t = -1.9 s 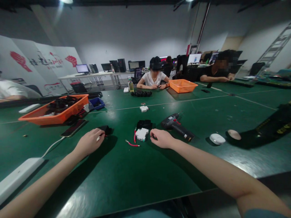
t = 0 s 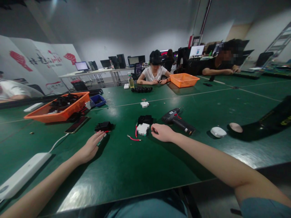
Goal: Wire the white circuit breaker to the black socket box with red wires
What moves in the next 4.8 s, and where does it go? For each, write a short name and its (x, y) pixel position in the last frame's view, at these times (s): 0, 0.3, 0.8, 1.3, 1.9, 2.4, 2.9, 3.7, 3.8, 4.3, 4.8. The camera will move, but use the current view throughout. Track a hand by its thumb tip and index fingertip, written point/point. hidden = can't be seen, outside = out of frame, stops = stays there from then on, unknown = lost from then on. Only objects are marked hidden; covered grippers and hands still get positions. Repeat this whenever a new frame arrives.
black box, white breaker and red wire set: (103, 130) (103, 130) (103, 130) (106, 129) (121, 116) (134, 106) (136, 106) (133, 106) stops
left hand: (96, 146)/(105, 134) (98, 145)/(106, 133) (105, 144)/(109, 133) (109, 136)/(111, 126) (127, 122)/(127, 117) (139, 110)/(138, 107) (140, 107)/(139, 105) (131, 129)/(135, 124) (131, 137)/(136, 130) (134, 141)/(138, 129) (134, 140)/(139, 130)

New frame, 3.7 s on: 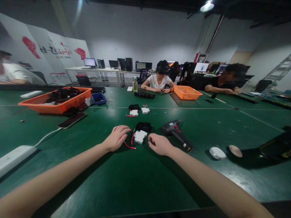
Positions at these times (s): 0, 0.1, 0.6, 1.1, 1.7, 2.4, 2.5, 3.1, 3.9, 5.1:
black socket box: (144, 127) (144, 127) (144, 127) (144, 127) (144, 127) (146, 128) (146, 128) (153, 128) stops
short red wire: (129, 147) (129, 147) (129, 146) (129, 147) (130, 145) (130, 146) (129, 145) (131, 146) (129, 145) (130, 141)
short red wire: (132, 139) (132, 139) (132, 139) (132, 140) (131, 140) (131, 140) (131, 139) (133, 135) (134, 132) (137, 127)
left hand: (127, 135)/(132, 130) (127, 144)/(133, 136) (129, 148)/(135, 136) (129, 147)/(136, 137) (130, 146)/(136, 137) (130, 146)/(136, 137) (130, 146)/(136, 137) (129, 146)/(135, 143) (128, 136)/(130, 135) (131, 138)/(129, 141)
right hand: (150, 143)/(150, 141) (150, 143)/(150, 141) (150, 142)/(150, 141) (149, 141)/(149, 140) (149, 138)/(147, 128) (146, 141)/(144, 133) (146, 141)/(145, 133) (145, 147)/(140, 136) (144, 147)/(143, 137) (145, 141)/(146, 134)

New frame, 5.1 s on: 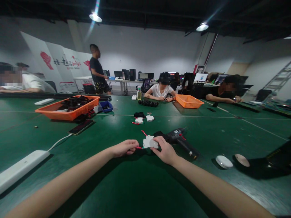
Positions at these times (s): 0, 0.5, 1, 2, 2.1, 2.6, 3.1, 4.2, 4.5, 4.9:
short red wire: (138, 148) (136, 145) (134, 139) (134, 138) (134, 139) (141, 154) (151, 174) (146, 162) stops
left hand: (140, 145)/(137, 148) (138, 141)/(135, 147) (135, 138)/(134, 141) (135, 137)/(133, 142) (136, 138)/(134, 143) (147, 188)/(151, 187) (147, 175)/(148, 175) (145, 163)/(148, 160) (146, 162)/(145, 161) (145, 162)/(144, 160)
right hand: (153, 148)/(153, 141) (154, 147)/(154, 140) (152, 152)/(149, 146) stops

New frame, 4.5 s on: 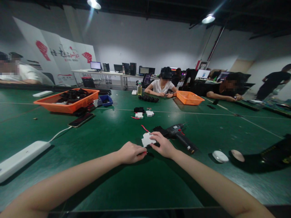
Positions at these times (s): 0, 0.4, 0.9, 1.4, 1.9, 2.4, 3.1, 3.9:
short red wire: (145, 154) (145, 154) (144, 152) (145, 153) hidden hidden hidden (141, 138)
left hand: (145, 154)/(145, 153) (144, 154)/(144, 153) (144, 153)/(145, 152) (144, 153)/(144, 151) (139, 151)/(138, 150) (136, 144)/(134, 144) (138, 141)/(141, 139) (137, 138)/(141, 136)

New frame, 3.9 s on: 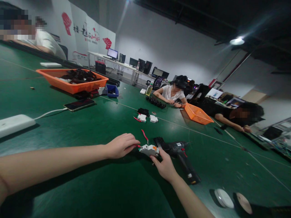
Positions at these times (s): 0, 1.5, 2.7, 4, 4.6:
white circuit breaker: (149, 150) (147, 152) (145, 153) stops
short red wire: (138, 147) (136, 148) hidden hidden (131, 146)
left hand: (134, 146)/(139, 144) (133, 148)/(137, 146) (134, 152)/(137, 148) (135, 153)/(138, 149) (131, 149)/(139, 141)
right hand: (151, 155)/(150, 150) (151, 158)/(149, 155) (148, 159)/(149, 158) (148, 159)/(146, 154) (148, 160)/(148, 155)

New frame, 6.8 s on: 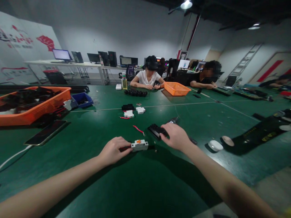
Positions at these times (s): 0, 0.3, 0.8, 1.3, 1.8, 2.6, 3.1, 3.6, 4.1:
black and red cordless drill: (175, 125) (176, 128) (175, 128) (172, 119) (148, 149) (147, 149) (146, 151) (148, 150) (178, 116)
right hand: (160, 135)/(160, 129) (172, 132)/(179, 130) (171, 133)/(177, 133) (174, 119)/(169, 122) (156, 146)/(152, 154) (154, 146)/(151, 155) (154, 150)/(151, 156) (157, 149)/(152, 155) (175, 118)/(172, 119)

